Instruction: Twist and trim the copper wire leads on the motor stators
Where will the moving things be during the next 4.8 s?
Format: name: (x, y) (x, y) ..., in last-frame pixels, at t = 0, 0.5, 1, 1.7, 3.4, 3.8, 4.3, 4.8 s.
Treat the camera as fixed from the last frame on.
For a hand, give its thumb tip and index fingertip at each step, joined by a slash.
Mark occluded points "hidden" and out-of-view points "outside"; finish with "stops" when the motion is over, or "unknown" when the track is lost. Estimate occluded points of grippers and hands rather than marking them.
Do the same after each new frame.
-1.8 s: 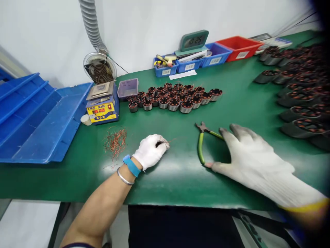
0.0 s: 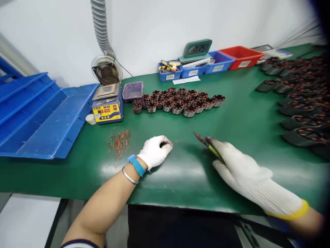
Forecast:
green-handled cutting pliers: (210, 146) (190, 163) (183, 154) (185, 163) (244, 143) (248, 145) stops
copper-wound motor stator: (163, 145) (164, 145) (157, 154) (194, 158) hidden hidden hidden hidden
copper-wound motor stator: (137, 109) (137, 109) (137, 109) (137, 109) (166, 144) (172, 155) stops
left hand: (170, 146)/(171, 147) (170, 147)/(171, 150) (154, 127)/(155, 128) (163, 129)/(158, 127) (168, 149)/(166, 144) (181, 162)/(158, 131) (176, 165)/(166, 130) (177, 164)/(155, 124)
right hand: (216, 158)/(208, 139) (188, 170)/(174, 158) (183, 161)/(175, 147) (201, 168)/(193, 162) (237, 153)/(236, 142) (174, 145)/(172, 145) (178, 149)/(178, 152) (170, 148)/(167, 149)

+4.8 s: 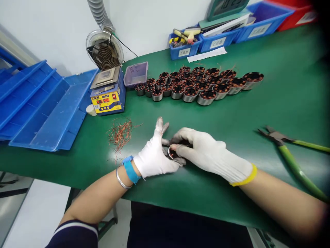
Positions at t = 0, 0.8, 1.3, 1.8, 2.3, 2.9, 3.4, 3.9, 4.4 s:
copper-wound motor stator: (175, 152) (175, 153) (175, 153) (173, 152) (174, 156) (177, 156) (174, 154) (178, 152) (180, 147)
left hand: (182, 164)/(158, 117) (175, 164)/(178, 127) (175, 162)/(181, 141) (172, 162)/(178, 142) (179, 159)/(183, 153) (179, 157)/(180, 156) (178, 169)/(180, 139) (182, 149)/(178, 146) (187, 168)/(171, 143)
right hand: (175, 145)/(172, 144) (190, 155)/(192, 135) (189, 152)/(186, 154) unknown

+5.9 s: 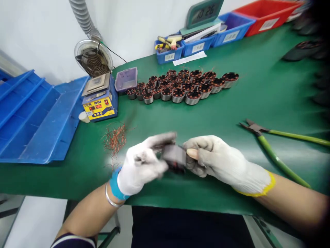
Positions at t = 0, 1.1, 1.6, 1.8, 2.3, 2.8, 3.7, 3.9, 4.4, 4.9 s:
green-handled cutting pliers: (266, 134) (266, 134) (229, 147) (215, 152) (179, 164) (179, 158) (179, 154) (179, 154) (205, 137) (211, 137)
copper-wound motor stator: (175, 157) (161, 155) (152, 146) (151, 145) (152, 145) (153, 146) (247, 114) outside outside hidden
copper-wound motor stator: (148, 98) (148, 98) (148, 98) (148, 98) (148, 98) (148, 98) (148, 98) (150, 102) (152, 113) (169, 164)
left hand: (172, 159)/(168, 156) (171, 161)/(170, 147) (158, 144)/(158, 145) (158, 143)/(158, 146) (158, 142)/(159, 144) (158, 144)/(159, 146) (149, 118)/(141, 113) (165, 105)/(156, 94) (155, 115)/(154, 114) (176, 191)/(154, 125)
right hand: (183, 156)/(189, 162) (194, 151)/(191, 151) unknown

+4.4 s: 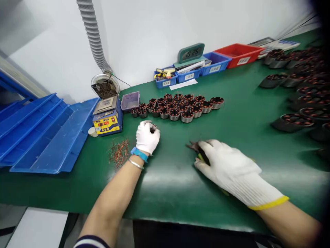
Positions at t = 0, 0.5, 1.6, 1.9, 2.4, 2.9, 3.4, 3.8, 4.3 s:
copper-wound motor stator: (153, 130) (167, 176) (166, 172) (165, 173) (163, 170) (162, 169) (164, 174) (165, 172) (161, 170)
left hand: (156, 131)/(154, 131) (174, 203)/(154, 140) (176, 180)/(159, 143) (175, 183)/(159, 143) (173, 181)/(161, 144) unknown

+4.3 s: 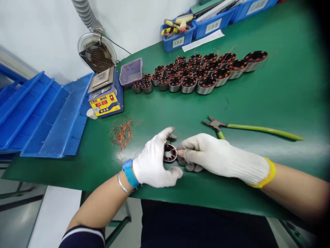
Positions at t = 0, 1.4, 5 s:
copper-wound motor stator: (170, 153) (178, 161) outside
left hand: (176, 166)/(172, 132) (163, 141)/(168, 139) (152, 130)/(156, 128)
right hand: (174, 155)/(188, 165) (189, 160)/(196, 172) unknown

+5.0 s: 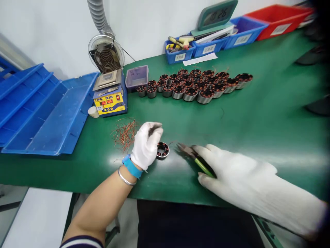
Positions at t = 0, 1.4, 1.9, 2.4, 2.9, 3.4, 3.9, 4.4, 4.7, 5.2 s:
green-handled cutting pliers: hidden (185, 163) (232, 154) (293, 143) stops
copper-wound motor stator: (205, 96) (205, 96) (205, 96) (200, 104) (180, 148) (178, 149) (179, 149) (178, 149) (178, 150) (174, 149)
left hand: (161, 130)/(164, 129) (182, 133)/(173, 113) (188, 150)/(163, 127) (175, 143)/(163, 119) (189, 158)/(178, 129) (193, 154)/(177, 126) (194, 158)/(176, 123) (191, 159)/(177, 125) (189, 159)/(178, 126) (190, 160)/(182, 137)

